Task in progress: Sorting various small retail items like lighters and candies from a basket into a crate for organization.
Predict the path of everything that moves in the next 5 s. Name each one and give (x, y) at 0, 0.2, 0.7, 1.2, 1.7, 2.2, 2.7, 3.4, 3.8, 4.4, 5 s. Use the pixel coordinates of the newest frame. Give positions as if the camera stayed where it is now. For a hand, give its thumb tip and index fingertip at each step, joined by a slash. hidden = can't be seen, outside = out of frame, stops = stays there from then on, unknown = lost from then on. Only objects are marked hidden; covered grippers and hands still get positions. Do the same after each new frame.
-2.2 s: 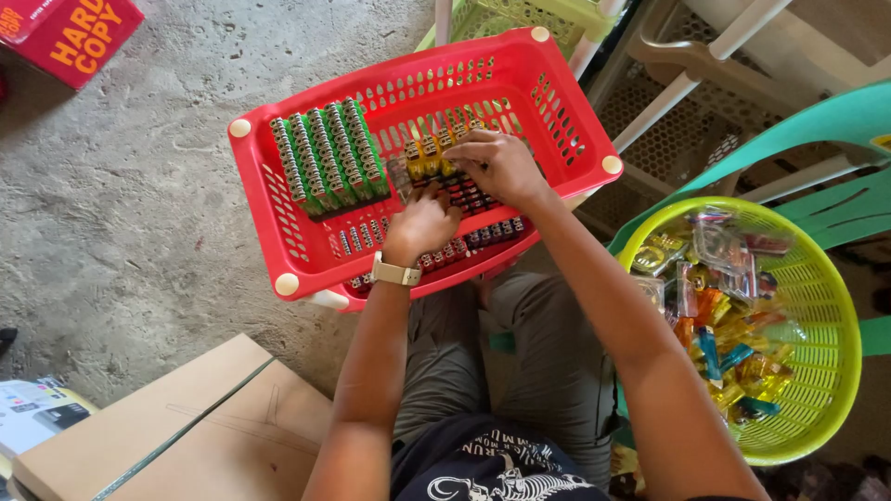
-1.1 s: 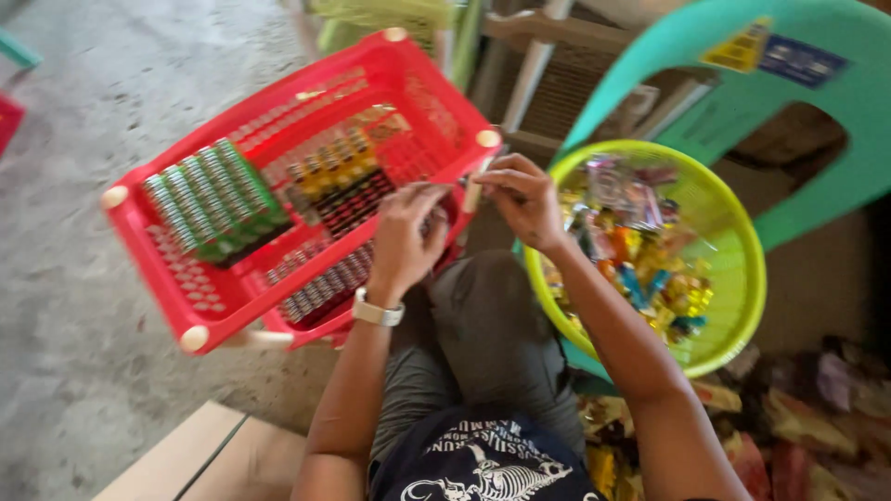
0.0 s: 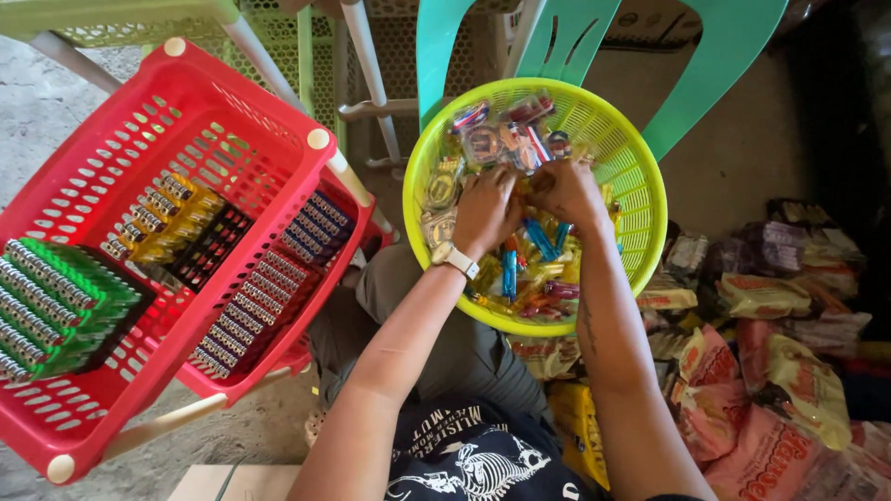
yellow lighter: (536, 181) (530, 174) (505, 162) (386, 188) (156, 248) (158, 253) (162, 252) hidden hidden hidden hidden
yellow lighter: hidden hidden hidden hidden hidden hidden hidden hidden hidden (493, 182) (482, 164)
left hand: (516, 201)/(515, 169) (527, 206)/(521, 167) (490, 161)/(483, 140) (368, 169)/(365, 152) (122, 246)/(122, 233) (151, 249)/(146, 250) (137, 251)/(148, 252) (457, 199)/(452, 168) (480, 190)/(483, 181) (488, 207)/(484, 165) (465, 170)/(471, 163)
right hand: (530, 195)/(534, 182) (543, 164)/(544, 155) (532, 166)/(529, 162) (412, 201)/(405, 189) (181, 248)/(178, 235) (174, 248)/(148, 237) (158, 245)/(140, 240) (482, 169)/(474, 156) (504, 193)/(490, 172) (497, 173)/(508, 154) (506, 154)/(501, 133)

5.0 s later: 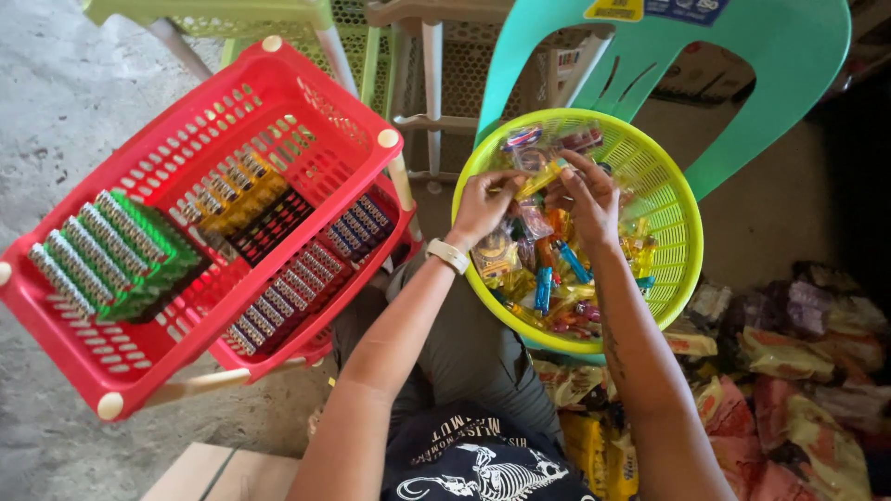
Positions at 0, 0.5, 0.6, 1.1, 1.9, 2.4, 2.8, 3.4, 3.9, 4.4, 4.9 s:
yellow lighter: (540, 180) (393, 181) (333, 192) (195, 244) (197, 244) hidden hidden hidden hidden hidden hidden
yellow lighter: hidden hidden hidden hidden hidden hidden hidden hidden (529, 190) (523, 182) (333, 197)
left hand: (523, 183)/(529, 178) (353, 198)/(375, 187) (288, 217)/(315, 205) (240, 266)/(246, 288) (240, 270)/(247, 292) (274, 237)/(270, 227) (506, 219)/(500, 210) (503, 189)/(501, 190) (524, 183)/(508, 191) (502, 191)/(496, 217) (313, 226)/(308, 203)
right hand: (567, 172)/(563, 153) (416, 159)/(415, 143) (354, 172)/(352, 151) (210, 239)/(201, 227) (206, 242)/(183, 240) (347, 198)/(322, 189) (563, 181)/(556, 169) (554, 196)/(556, 180) (548, 206)/(542, 185) (545, 180)/(537, 159) (355, 182)/(350, 158)

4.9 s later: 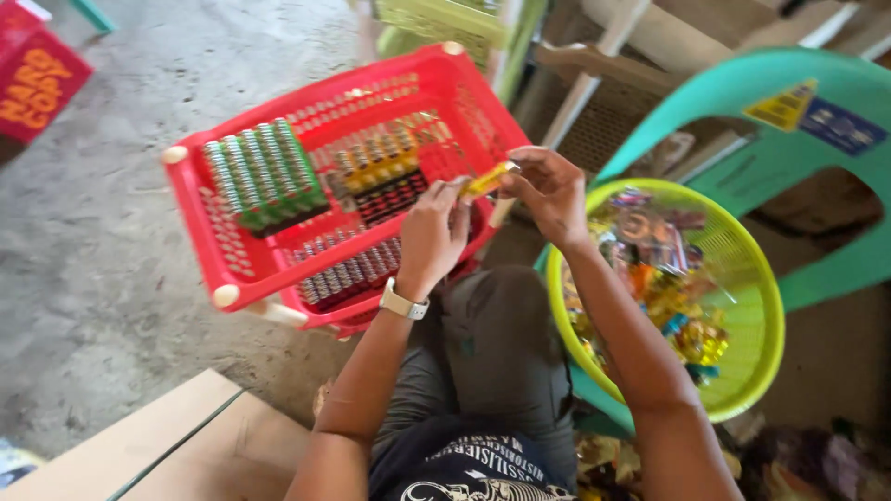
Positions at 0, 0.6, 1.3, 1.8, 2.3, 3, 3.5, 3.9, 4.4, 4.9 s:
yellow lighter: (487, 181) (403, 168) (403, 167) (405, 166) hidden hidden hidden hidden hidden hidden
yellow lighter: hidden hidden hidden hidden hidden hidden (669, 281) (666, 265) (494, 198) (391, 181)
left hand: (465, 199)/(465, 178) (421, 209)/(403, 216) (420, 209)/(401, 217) (421, 209)/(401, 216) (498, 210)/(498, 196) (631, 309)/(632, 292) (655, 288)/(665, 271) (663, 262)/(671, 253) (476, 209)/(479, 193) (386, 206)/(382, 171)
right hand: (510, 175)/(513, 153) (409, 170)/(401, 157) (414, 164)/(402, 153) (409, 166)/(397, 152) (513, 199)/(509, 180) (669, 299)/(674, 283) (685, 274)/(693, 265) (680, 269)/(677, 258) (519, 192)/(518, 176) (396, 179)/(383, 164)

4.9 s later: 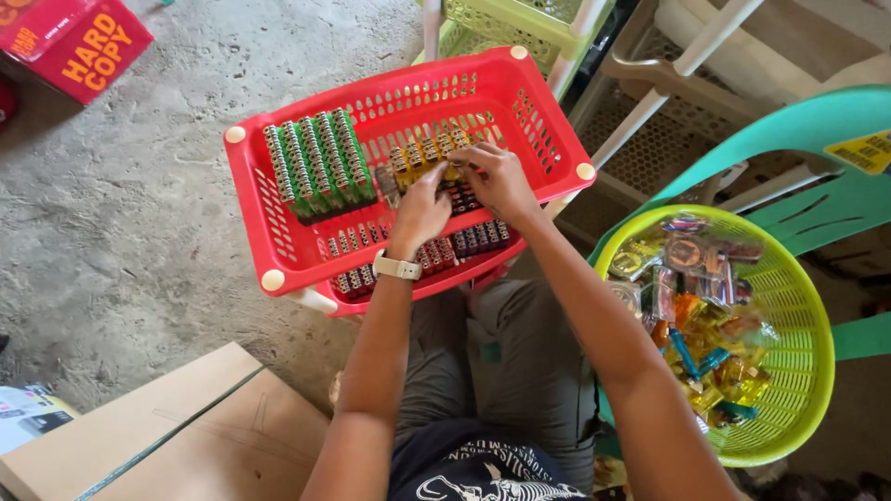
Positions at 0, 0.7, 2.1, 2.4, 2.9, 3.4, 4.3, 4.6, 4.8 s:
yellow lighter: hidden hidden hidden hidden hidden hidden (679, 276) (647, 249) (587, 220)
left hand: (444, 195)/(443, 159) (450, 198)/(440, 167) (547, 208)/(555, 185) (662, 268)/(675, 251) (675, 342)/(688, 293) (656, 303)/(676, 281) (671, 290)/(682, 270) (640, 262)/(645, 242) (570, 238)/(572, 216)
right hand: (462, 168)/(452, 152) (467, 170)/(452, 157) (611, 195)/(608, 182) (738, 241)/(736, 229) (681, 320)/(676, 319) (662, 322)/(650, 307) (699, 270)/(693, 269) (667, 251)/(672, 236) (607, 217)/(616, 198)

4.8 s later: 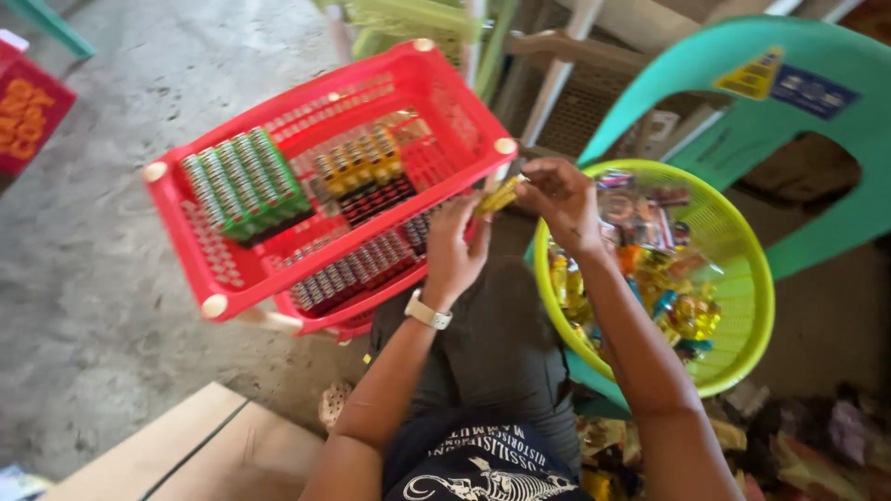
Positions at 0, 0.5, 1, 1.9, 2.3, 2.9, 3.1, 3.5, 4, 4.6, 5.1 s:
yellow lighter: (500, 196) (378, 182) (371, 184) (371, 178) (371, 177) (371, 177) (371, 178) hidden hidden hidden hidden
left hand: (485, 216)/(482, 194) (369, 205)/(368, 182) (381, 212)/(365, 189) (379, 212)/(365, 184) (377, 212)/(361, 182) (379, 211)/(365, 190) (377, 211)/(360, 186) (423, 200)/(427, 178) (658, 271)/(676, 260) (633, 273)/(644, 260) (665, 276)/(671, 235)
right hand: (520, 190)/(526, 171) (387, 175)/(381, 160) (382, 184)/(370, 170) (380, 176)/(368, 168) (377, 177)/(369, 168) (381, 178)/(366, 168) (388, 180)/(365, 167) (457, 178)/(450, 162) (669, 249)/(669, 242) (642, 254)/(661, 246) (682, 244)/(683, 234)

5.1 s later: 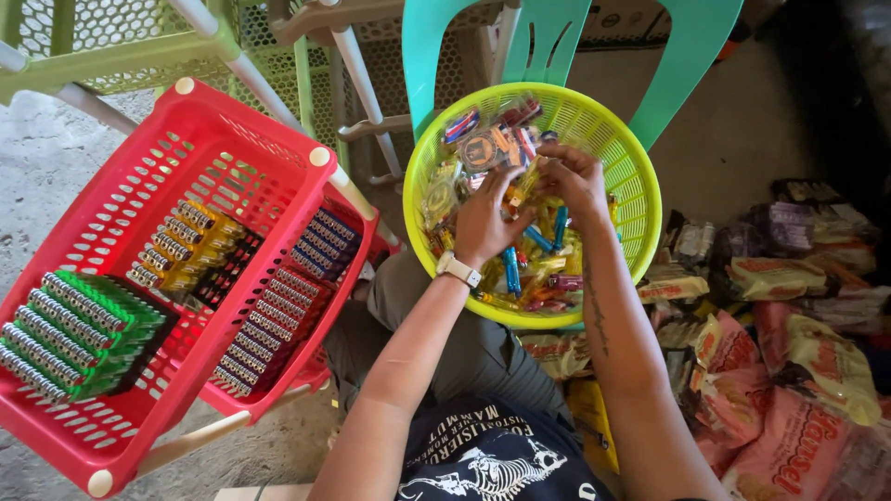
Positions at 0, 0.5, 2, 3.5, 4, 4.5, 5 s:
yellow lighter: (530, 173) (520, 177) (176, 281) hidden hidden hidden hidden
left hand: (536, 207)/(521, 165) (501, 178)/(503, 170) (153, 292)/(92, 254) (156, 277)/(95, 256) (449, 205)/(438, 184) (516, 215)/(515, 207) (518, 215)/(520, 209)
right hand: (543, 162)/(540, 150) (544, 160)/(532, 168) (182, 291)/(174, 279) (221, 257)/(202, 258) (528, 146)/(519, 135) (564, 175)/(562, 173) (560, 186)/(560, 182)

